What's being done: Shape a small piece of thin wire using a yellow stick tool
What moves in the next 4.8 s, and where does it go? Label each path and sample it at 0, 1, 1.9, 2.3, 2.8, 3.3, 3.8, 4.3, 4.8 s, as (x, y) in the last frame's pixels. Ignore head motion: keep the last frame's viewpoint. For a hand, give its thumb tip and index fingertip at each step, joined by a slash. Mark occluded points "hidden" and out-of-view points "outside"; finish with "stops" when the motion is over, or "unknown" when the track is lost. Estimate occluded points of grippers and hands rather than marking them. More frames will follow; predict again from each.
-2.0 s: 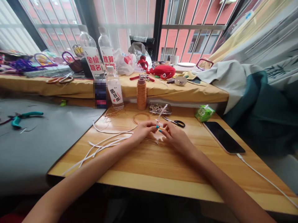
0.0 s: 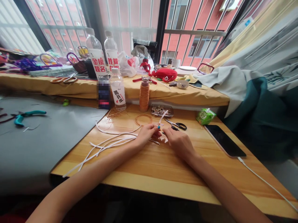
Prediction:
yellow stick-like tweezers: hidden (164, 131) (176, 133) (161, 133) (162, 133) hidden hidden hidden hidden
short white-coated wire piece: (161, 120) (162, 122) (157, 129) (156, 129) (157, 131) (156, 132) (159, 136) (160, 137) (163, 136)
left hand: (161, 128)/(160, 131) (161, 126)/(159, 131) (158, 125)/(158, 126) (158, 125)/(158, 127) (159, 127)/(159, 129) (159, 127)/(158, 129) (160, 131)/(161, 132) (162, 132)/(163, 132) (162, 135)/(164, 135)
right hand: (166, 133)/(164, 133) (165, 133)/(164, 133) (164, 134)/(164, 135) (164, 136)/(163, 133) (165, 135)/(163, 133) (166, 134)/(163, 136) (163, 136)/(164, 144) (164, 138)/(168, 143) (164, 136)/(168, 142)

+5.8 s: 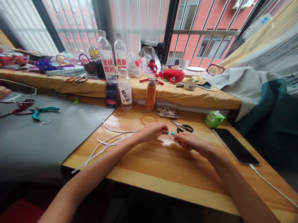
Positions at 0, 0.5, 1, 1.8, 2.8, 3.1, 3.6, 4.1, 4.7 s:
yellow stick-like tweezers: (180, 139) (177, 130) (177, 133) stops
short white-coated wire piece: (169, 135) (170, 127) (170, 129) (169, 131) (169, 131) (168, 131) (168, 132) hidden hidden
left hand: (165, 130)/(166, 131) (169, 129)/(166, 132) (170, 127)/(167, 131) (168, 131)/(170, 131) (169, 130)/(170, 132) (168, 131)/(171, 133) stops
right hand: (174, 134)/(180, 142) (169, 132)/(169, 129) (170, 132)/(168, 134) (171, 131)/(169, 133) stops

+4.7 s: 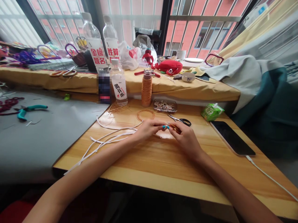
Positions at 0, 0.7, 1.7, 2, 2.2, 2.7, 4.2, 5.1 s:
left hand: (166, 128)/(169, 126) (167, 127)/(170, 126) (167, 128)/(169, 128) (167, 127)/(170, 127) (166, 126)/(169, 126) (166, 128)/(170, 128) (168, 123)/(166, 111) (156, 109)/(158, 116)
right hand: (169, 128)/(167, 127) (169, 129)/(167, 127) (169, 130)/(166, 127) (169, 129)/(167, 127) (170, 127)/(167, 126) (169, 129)/(166, 128) (170, 125)/(172, 132) (169, 128)/(167, 130)

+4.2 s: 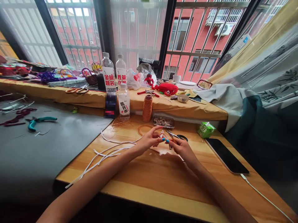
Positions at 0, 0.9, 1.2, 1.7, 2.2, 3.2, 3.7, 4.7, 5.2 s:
yellow stick-like tweezers: (169, 142) (171, 140) (170, 142) (165, 143) (164, 142) (180, 148) (180, 148) (182, 148) hidden
short white-coated wire piece: (162, 134) (161, 131) (160, 133) (154, 131) (154, 131) (160, 141) (161, 139) (163, 136) (164, 136)
left hand: (165, 139)/(164, 128) (155, 126)/(156, 132) (164, 138)/(163, 142) (159, 133)/(159, 137) (159, 133)/(159, 136) (162, 143)/(160, 147) (162, 148)/(163, 149) (162, 141)/(162, 147) (163, 142)/(163, 147)
right hand: (167, 141)/(169, 147) (166, 143)/(165, 146) (164, 144)/(163, 146) (167, 144)/(164, 142) (167, 143)/(164, 139) (168, 146)/(167, 150) (166, 148)/(169, 156) (168, 146)/(166, 148) (167, 145)/(165, 149)

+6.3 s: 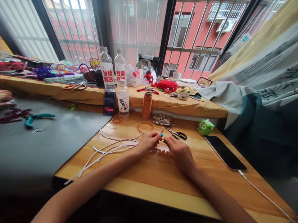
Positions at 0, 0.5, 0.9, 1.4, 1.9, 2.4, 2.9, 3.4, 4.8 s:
yellow stick-like tweezers: (164, 140) (165, 139) (179, 142) (176, 142) (175, 145) (163, 140) (163, 141) (163, 142) hidden
short white-coated wire piece: (162, 132) (161, 132) (161, 135) (158, 137) (157, 138) (157, 138) (157, 140) (159, 142) hidden
left hand: (162, 136)/(161, 140) (162, 136)/(160, 139) (161, 133)/(159, 142) (161, 134)/(161, 134) (161, 134)/(160, 134) (160, 134)/(161, 134) (159, 135)/(162, 135) (161, 136)/(164, 135) (162, 142)/(162, 143)

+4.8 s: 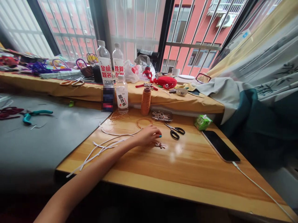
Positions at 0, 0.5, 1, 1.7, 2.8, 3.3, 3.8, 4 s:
yellow stick-like tweezers: hidden hidden (192, 159) (183, 126) (173, 129) stops

